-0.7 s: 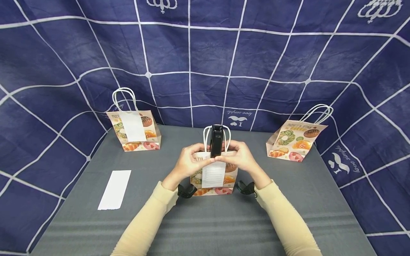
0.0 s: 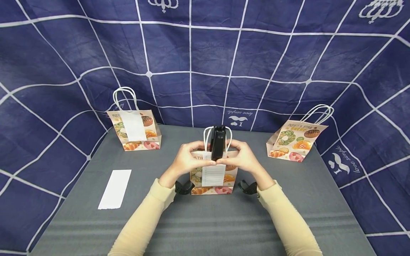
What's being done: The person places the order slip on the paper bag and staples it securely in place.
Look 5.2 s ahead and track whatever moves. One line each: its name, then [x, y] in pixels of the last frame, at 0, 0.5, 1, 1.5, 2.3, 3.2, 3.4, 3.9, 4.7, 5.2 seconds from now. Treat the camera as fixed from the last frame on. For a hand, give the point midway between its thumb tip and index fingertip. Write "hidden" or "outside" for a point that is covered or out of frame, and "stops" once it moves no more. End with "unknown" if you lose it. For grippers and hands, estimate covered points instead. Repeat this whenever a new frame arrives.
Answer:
pastry-print paper bag with stapled order slip: [213, 174] [213, 173] [214, 174] [214, 174] [214, 171] [205, 163] [202, 157] [194, 148] [189, 139] [188, 135]
black stapler: [218, 142] [219, 139] [219, 136] [220, 132] [227, 129] [245, 130] [249, 133] [258, 143] [264, 160] [264, 169]
left hand: [210, 157] [211, 153] [211, 150] [211, 148] [199, 156] [182, 149] [178, 144] [170, 134] [165, 126] [164, 123]
right hand: [216, 155] [218, 148] [219, 140] [218, 137] [226, 133] [249, 133] [253, 137] [264, 147] [270, 166] [269, 174]

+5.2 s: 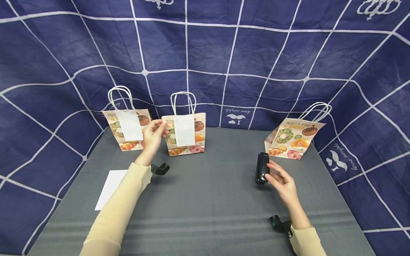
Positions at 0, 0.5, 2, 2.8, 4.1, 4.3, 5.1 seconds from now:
black stapler: [262, 168] [261, 178] [262, 186] stops
left hand: [160, 122] [159, 119] [157, 115] [156, 118] [149, 129] [146, 132] [131, 147]
right hand: [267, 173] [265, 182] [267, 185] [269, 185] [282, 161] [285, 155] [289, 144]

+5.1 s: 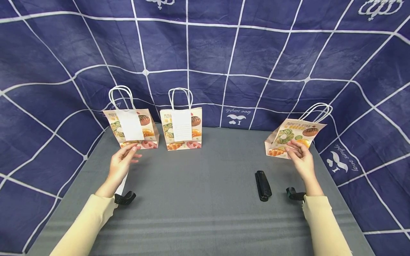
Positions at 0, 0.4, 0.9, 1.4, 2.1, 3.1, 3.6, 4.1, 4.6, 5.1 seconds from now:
white order slip: [120, 186] [120, 186] [120, 186] [120, 186] [120, 186] [109, 184] stops
left hand: [131, 146] [122, 155] [113, 165] [111, 172] [109, 179] stops
right hand: [290, 145] [293, 142] [296, 138] [302, 135] [306, 131] [318, 132] [314, 134] stops

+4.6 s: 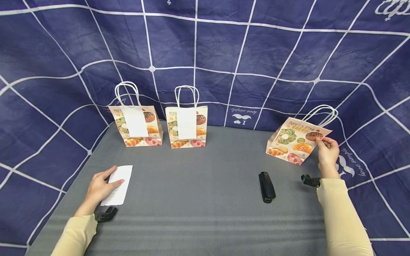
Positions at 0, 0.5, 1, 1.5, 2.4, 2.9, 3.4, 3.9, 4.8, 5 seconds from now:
pastry-print paper bag: [295, 141] [295, 139] [294, 138] [287, 137] [269, 144] [257, 148] [248, 152] [240, 155] [224, 163] [222, 165]
white order slip: [117, 186] [118, 185] [123, 179] [133, 173] [162, 163] [174, 165] [185, 162] [195, 162] [209, 162] [210, 162]
left hand: [112, 175] [112, 174] [114, 165] [124, 161] [146, 157] [160, 156] [171, 153] [181, 153] [196, 153] [198, 154]
right hand: [323, 138] [321, 139] [319, 139] [313, 136] [295, 138] [282, 140] [273, 143] [263, 146] [247, 153] [244, 154]

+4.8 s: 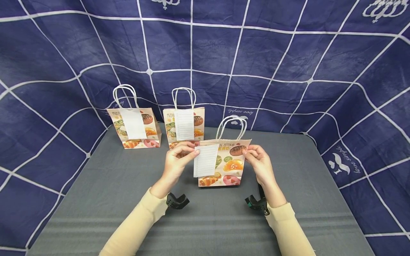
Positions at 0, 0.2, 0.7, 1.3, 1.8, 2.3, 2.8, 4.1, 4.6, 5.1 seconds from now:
pastry-print paper bag: [222, 163] [220, 164] [215, 167] [211, 172] [211, 176] [210, 177] [211, 178] [213, 183] stops
white order slip: [206, 161] [207, 161] [208, 162] [205, 165] [208, 169] [208, 169] [209, 170] [213, 177] stops
left hand: [193, 153] [195, 154] [198, 154] [195, 151] [198, 155] [197, 157] [192, 155] [202, 168] stops
right hand: [243, 152] [241, 153] [237, 157] [231, 160] [223, 157] [221, 156] [222, 157] [227, 167] [243, 161] [263, 162]

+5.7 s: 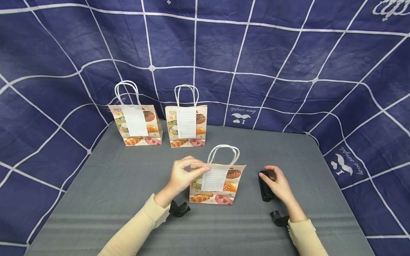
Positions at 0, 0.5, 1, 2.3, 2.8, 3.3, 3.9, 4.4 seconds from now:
black stapler: [266, 186] [266, 186] [266, 187] [265, 180] [262, 177] [266, 185] hidden hidden
right hand: [262, 172] [260, 174] [260, 174] [257, 159] [253, 151] [254, 148] [245, 148] [237, 148]

